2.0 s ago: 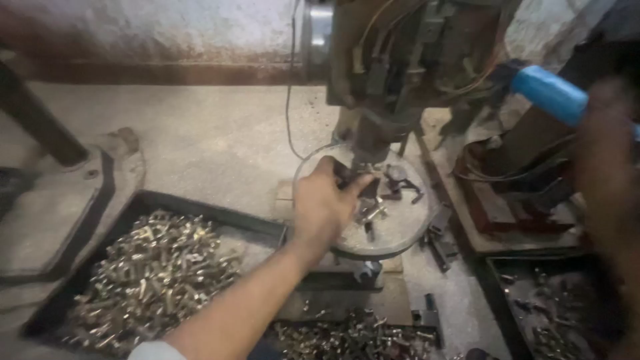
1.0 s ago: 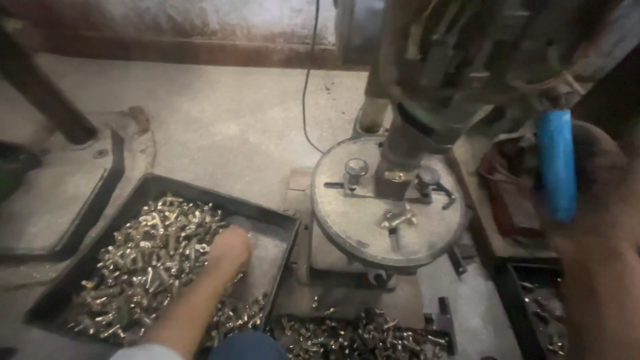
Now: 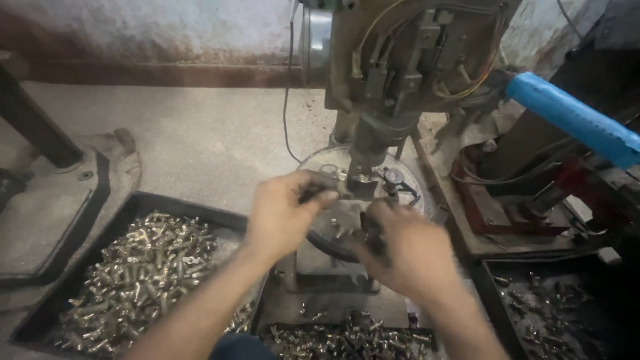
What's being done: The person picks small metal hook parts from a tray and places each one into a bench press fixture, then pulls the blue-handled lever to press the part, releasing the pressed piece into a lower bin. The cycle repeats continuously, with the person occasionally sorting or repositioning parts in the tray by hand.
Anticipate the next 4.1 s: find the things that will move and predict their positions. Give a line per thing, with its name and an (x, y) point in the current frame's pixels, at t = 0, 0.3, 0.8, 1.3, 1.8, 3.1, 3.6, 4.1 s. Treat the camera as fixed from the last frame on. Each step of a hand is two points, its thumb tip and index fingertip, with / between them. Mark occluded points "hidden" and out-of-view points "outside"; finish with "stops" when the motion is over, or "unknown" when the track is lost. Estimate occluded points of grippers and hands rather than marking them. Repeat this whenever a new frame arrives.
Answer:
blue-handled press lever: (578, 120) (578, 120) (578, 120) (490, 131) (460, 130) (566, 110) (517, 124) (490, 132)
small metal hook part: (338, 185) (336, 182) (358, 175) (367, 179) (367, 179) hidden hidden hidden
small metal hook part: hidden hidden hidden hidden hidden (365, 177) (378, 174) (378, 174)
left hand: (333, 196)/(334, 184) (334, 192)/(332, 181) (361, 182)/(344, 183) (221, 214)/(212, 212) (204, 229)/(200, 230) (364, 197)/(361, 186) (303, 168)/(289, 164) (205, 244)/(201, 242)
right hand: (356, 249)/(375, 227) (344, 244)/(353, 212) (493, 180)/(510, 161) (474, 152)/(474, 151) (444, 125)/(466, 101) (467, 191)/(488, 177) unknown

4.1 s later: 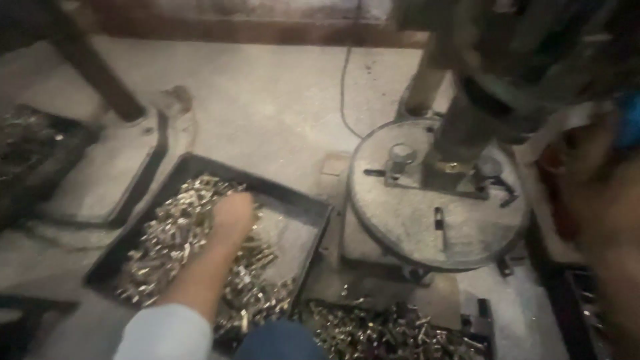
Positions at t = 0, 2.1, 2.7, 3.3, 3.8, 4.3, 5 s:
blue-handled press lever: (630, 118) hidden outside outside hidden hidden outside
small metal hook part: hidden hidden (269, 188) (435, 171) (438, 161) stops
left hand: (248, 211)/(244, 208) (275, 246)/(264, 245) (274, 198)/(267, 183) (427, 196)/(424, 177) (376, 158)/(353, 149) (260, 241)/(254, 238) (326, 194)/(320, 169)

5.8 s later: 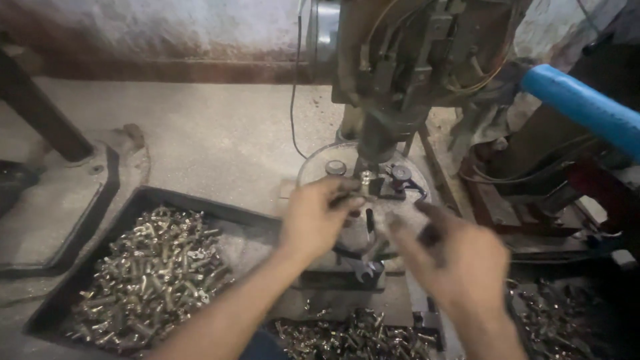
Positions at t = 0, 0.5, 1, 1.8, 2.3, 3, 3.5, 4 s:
blue-handled press lever: (586, 110) (543, 94) (477, 138) (587, 126) (587, 126) (587, 126) (523, 128) (484, 129)
small metal hook part: hidden hidden hidden hidden (352, 209) (371, 176) stops
left hand: (358, 201)/(358, 186) (351, 187)/(325, 181) (217, 311)/(212, 305) (198, 305)/(204, 306) (348, 216)/(350, 202) (377, 186)/(360, 179) (253, 217)/(239, 211) (224, 292)/(223, 292)
right hand: (394, 226)/(426, 205) (519, 111)/(555, 101) (459, 130)/(484, 119) (351, 185)/(384, 196) (423, 217)/(440, 206) (449, 209)/(452, 185) unknown

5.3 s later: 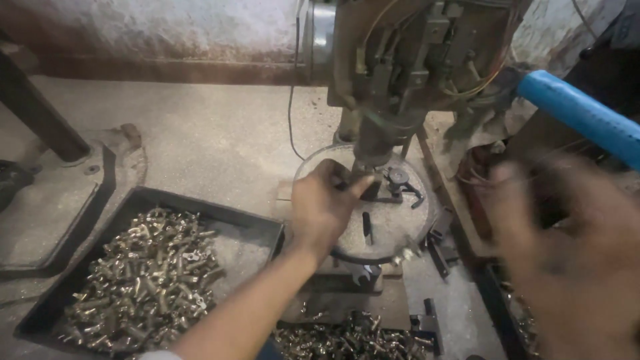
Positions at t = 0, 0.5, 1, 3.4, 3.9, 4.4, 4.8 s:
blue-handled press lever: (584, 116) (520, 126) (471, 134) (479, 106) (552, 94) (552, 94) (519, 116)
small metal hook part: hidden hidden hidden hidden (283, 214) (377, 171) (375, 177)
left hand: (371, 180)/(349, 181) (233, 267)/(225, 261) (244, 315)/(241, 309) (226, 281)/(227, 281) (279, 230)/(279, 217) (375, 194)/(372, 183) (362, 186)/(342, 188)

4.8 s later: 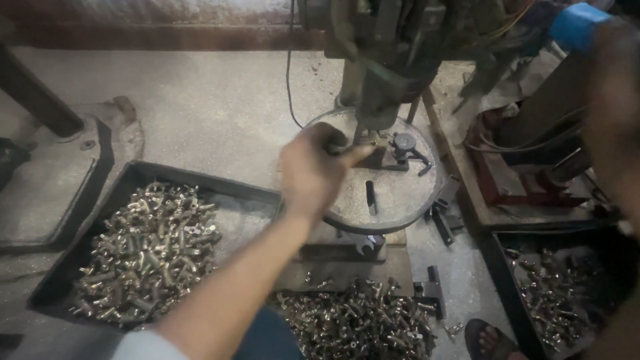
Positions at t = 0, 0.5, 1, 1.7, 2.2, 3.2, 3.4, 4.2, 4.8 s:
blue-handled press lever: (530, 61) (506, 84) (552, 78) (620, 69) stops
small metal hook part: (373, 142) (371, 150) (371, 150) (371, 150) (380, 184) hidden hidden hidden hidden
small metal hook part: hidden hidden hidden (288, 158) (351, 160) (372, 152) (372, 152) (372, 152) hidden
small metal hook part: hidden hidden hidden hidden hidden hidden hidden (280, 124) (334, 154)
left hand: (359, 150)/(339, 154) (223, 236)/(217, 228) (219, 248)/(219, 246) (290, 143)/(287, 145) (343, 174)/(339, 165) (239, 215)/(231, 211) (218, 248)/(214, 243) (274, 130)/(277, 116) (320, 157)/(310, 145)

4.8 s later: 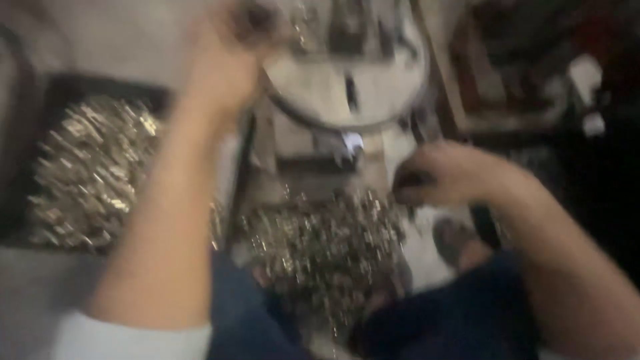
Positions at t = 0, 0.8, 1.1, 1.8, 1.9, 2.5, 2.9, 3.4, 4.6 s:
small metal hook part: (300, 28) hidden hidden (354, 4) outside (363, 1) (363, 1) (363, 1) hidden
small metal hook part: hidden hidden hidden hidden hidden hidden hidden (158, 175) (346, 21)
right hand: (392, 200)/(398, 194) (371, 252)/(390, 233) (363, 251)/(370, 246) (450, 118)/(453, 107) (467, 112)/(470, 99) outside outside outside/(480, 5) outside/(519, 6)

